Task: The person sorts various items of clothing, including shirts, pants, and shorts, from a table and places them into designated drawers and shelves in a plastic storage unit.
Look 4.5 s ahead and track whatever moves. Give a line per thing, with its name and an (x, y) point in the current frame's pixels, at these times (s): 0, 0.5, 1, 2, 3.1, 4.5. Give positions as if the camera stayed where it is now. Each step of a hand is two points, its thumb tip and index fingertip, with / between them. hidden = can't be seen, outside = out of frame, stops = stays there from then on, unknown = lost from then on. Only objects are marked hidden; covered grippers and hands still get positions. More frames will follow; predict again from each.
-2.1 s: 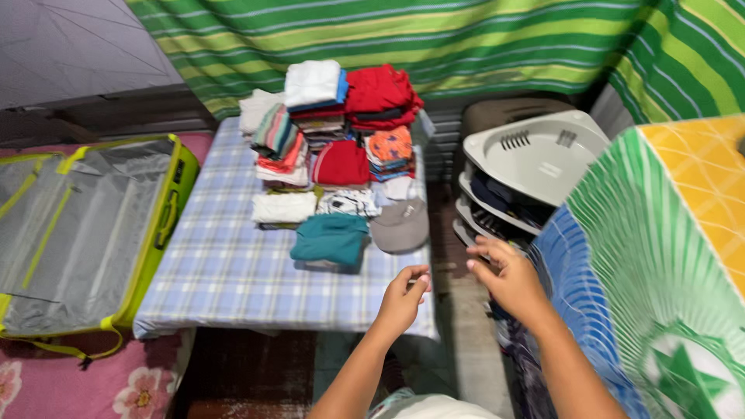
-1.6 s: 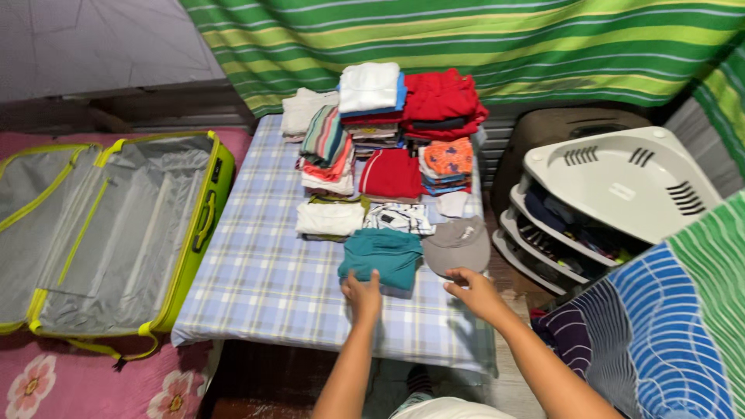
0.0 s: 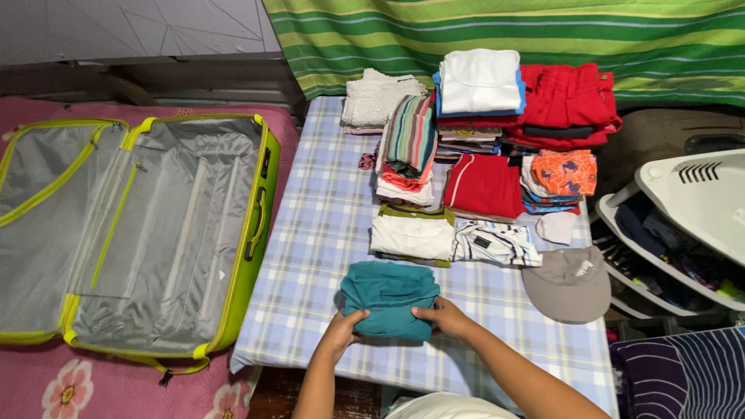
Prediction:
folded teal clothes stack: (390, 299) (398, 238) stops
white and olive clothes stack: (413, 234) (413, 232) (427, 233) (386, 297) (376, 228) (381, 218)
white shirt with navy stripes: (496, 242) (496, 242) (496, 242) (496, 242) (491, 245) (606, 294)
left hand: (367, 311)/(367, 305) (383, 234)/(362, 229) (413, 227)/(412, 228) (362, 291)/(364, 293) (355, 236)/(328, 221) (593, 300)/(590, 286)
right hand: (415, 310)/(418, 305) (437, 252)/(443, 262) (446, 244)/(453, 250) (405, 293)/(405, 292) (478, 263)/(468, 235) (653, 308)/(636, 279)

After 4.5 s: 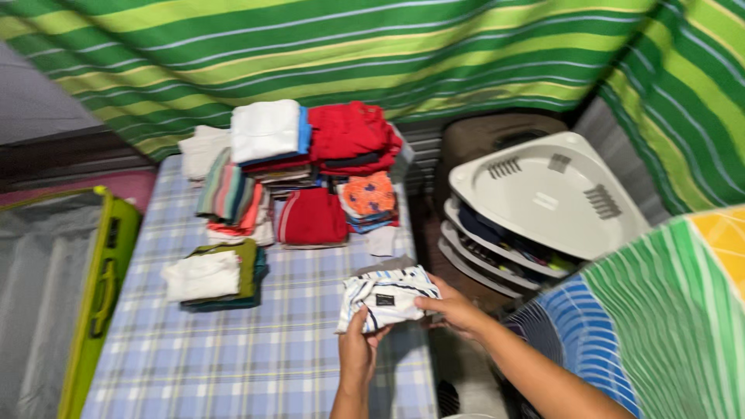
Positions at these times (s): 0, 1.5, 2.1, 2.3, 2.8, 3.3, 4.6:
white shirt with navy stripes: (388, 298) (317, 264) (304, 242) (305, 241) (306, 231) (295, 196) hidden
white, blue and red shirt stack: (269, 132) (269, 132) (261, 134) (265, 136) (265, 124) (267, 123) (524, 177)
left hand: (362, 308)/(368, 295) (308, 281)/(303, 273) (296, 261)/(296, 255) (295, 259)/(295, 255) (296, 246)/(298, 244) (289, 215)/(296, 203) (489, 182)/(482, 169)
right hand: (419, 301)/(420, 277) (330, 223)/(323, 199) (272, 180)/(242, 141) (271, 170)/(250, 141) (270, 152)/(257, 123) (294, 157)/(269, 121) (545, 171)/(538, 173)

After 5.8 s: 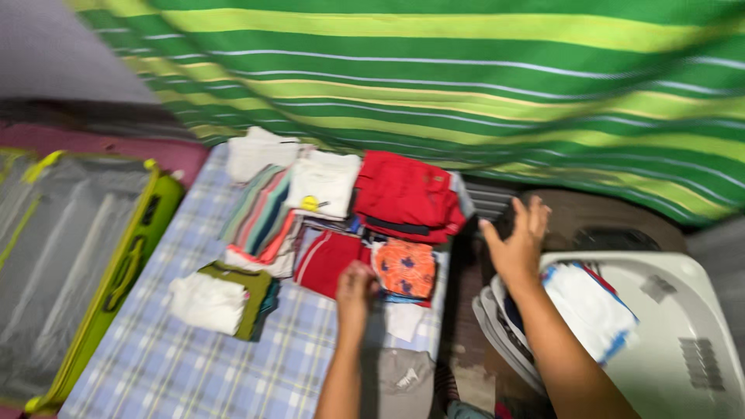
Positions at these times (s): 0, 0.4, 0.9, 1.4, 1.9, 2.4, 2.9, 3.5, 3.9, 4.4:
clothes stack with white smiley shirt: (322, 184) (322, 184) (326, 185) (345, 180) (336, 181) (331, 160) (326, 148) (456, 181) (619, 243) (718, 270)
left hand: (361, 266)/(368, 275) (278, 213)/(285, 205) (292, 196)/(307, 187) (305, 187)/(318, 195) (289, 193)/(309, 188) (305, 204)/(298, 196) (272, 217)/(264, 195) (353, 213)/(337, 189) (534, 279)/(530, 252) (581, 343)/(595, 322)
right hand: (484, 224)/(520, 199) (308, 191)/(311, 154) (311, 195)/(308, 161) (324, 177)/(332, 153) (311, 217)/(310, 158) (321, 183)/(321, 150) (328, 144)/(343, 125) (491, 193)/(486, 173) (647, 260)/(654, 245) (678, 286)/outside

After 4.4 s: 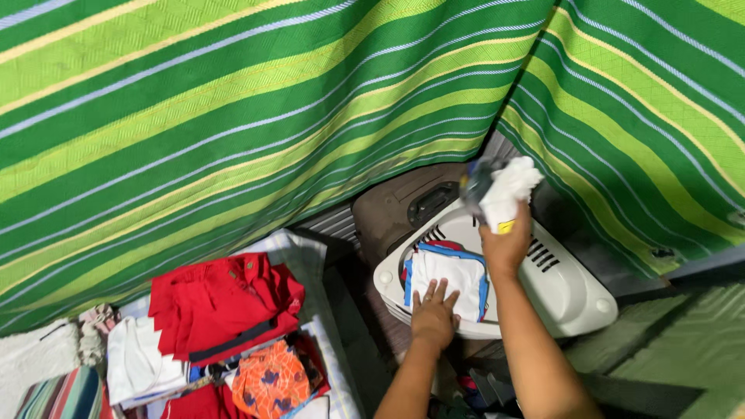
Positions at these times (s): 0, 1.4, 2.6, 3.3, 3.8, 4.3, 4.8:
clothes stack with white smiley shirt: (501, 193) (484, 231) stops
folded red pants stack: (225, 305) (225, 305) (222, 295) (273, 278) (375, 347) (427, 390) outside
left hand: (457, 317)/(457, 290) (434, 309)/(428, 279) (198, 311)/(222, 313) (252, 346)/(246, 299) (355, 385)/(345, 345) (390, 402)/(398, 377) (433, 417)/(442, 397)
right hand: (484, 227)/(520, 199) (427, 222)/(445, 199) (217, 287)/(222, 273) (300, 256)/(293, 241) (398, 345)/(391, 311) (449, 396)/(460, 345) outside/(494, 408)

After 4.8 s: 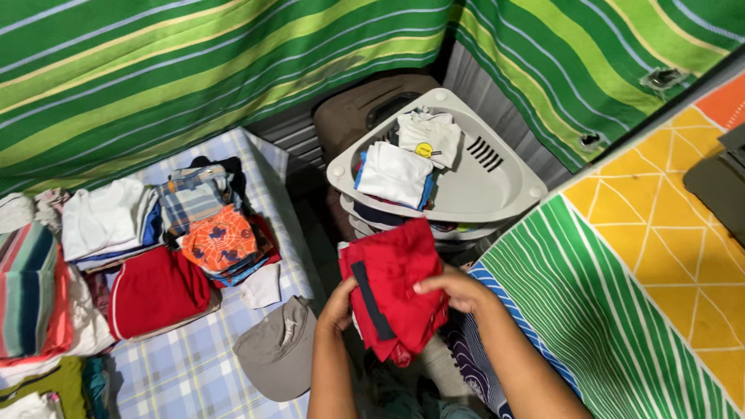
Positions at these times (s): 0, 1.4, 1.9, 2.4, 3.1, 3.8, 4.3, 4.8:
folded red pants stack: (393, 289) (430, 253) (438, 232) (441, 236) (425, 229) (435, 235) (438, 232) (427, 226)
left hand: (360, 275)/(372, 267) (430, 222)/(427, 205) (426, 228)/(403, 204) (415, 219)/(410, 213) (392, 230)/(386, 232) (391, 236)/(390, 237) (403, 221)/(409, 218) (396, 223)/(397, 217)
right hand: (420, 288)/(410, 263) (425, 252)/(427, 245) (436, 229)/(428, 222) (404, 237)/(424, 218) (408, 209)/(425, 199) (409, 222)/(416, 216) (404, 232)/(416, 218) (412, 216)/(425, 205)

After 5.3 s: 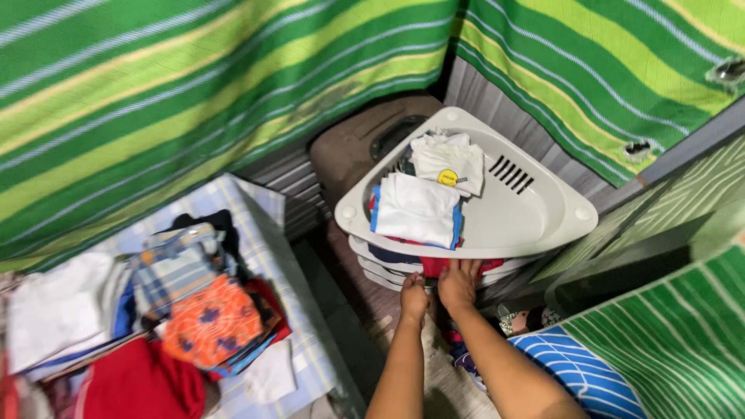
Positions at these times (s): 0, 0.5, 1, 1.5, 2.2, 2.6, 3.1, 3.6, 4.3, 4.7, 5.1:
plaid and black shorts stack: (184, 260) (184, 260) (184, 260) (183, 276) (291, 184) (408, 333) (430, 325) (429, 310) hidden hidden hidden
left hand: (421, 275)/(421, 270) (351, 312)/(352, 299) (249, 399)/(254, 383) (245, 385)/(240, 370) (244, 379)/(210, 374) (356, 330)/(341, 312) (413, 327)/(404, 317) (408, 328)/(402, 316) (404, 337)/(401, 322) (405, 349)/(404, 332) outside
right hand: (443, 268)/(454, 248) (402, 322)/(414, 283) (240, 268)/(255, 243) (175, 276)/(190, 277) (331, 193)/(326, 154) (439, 328)/(436, 294) (428, 341)/(430, 317) (439, 306)/(452, 288) (447, 262)/(442, 257) (412, 293)/(409, 292) (327, 316)/(326, 306)

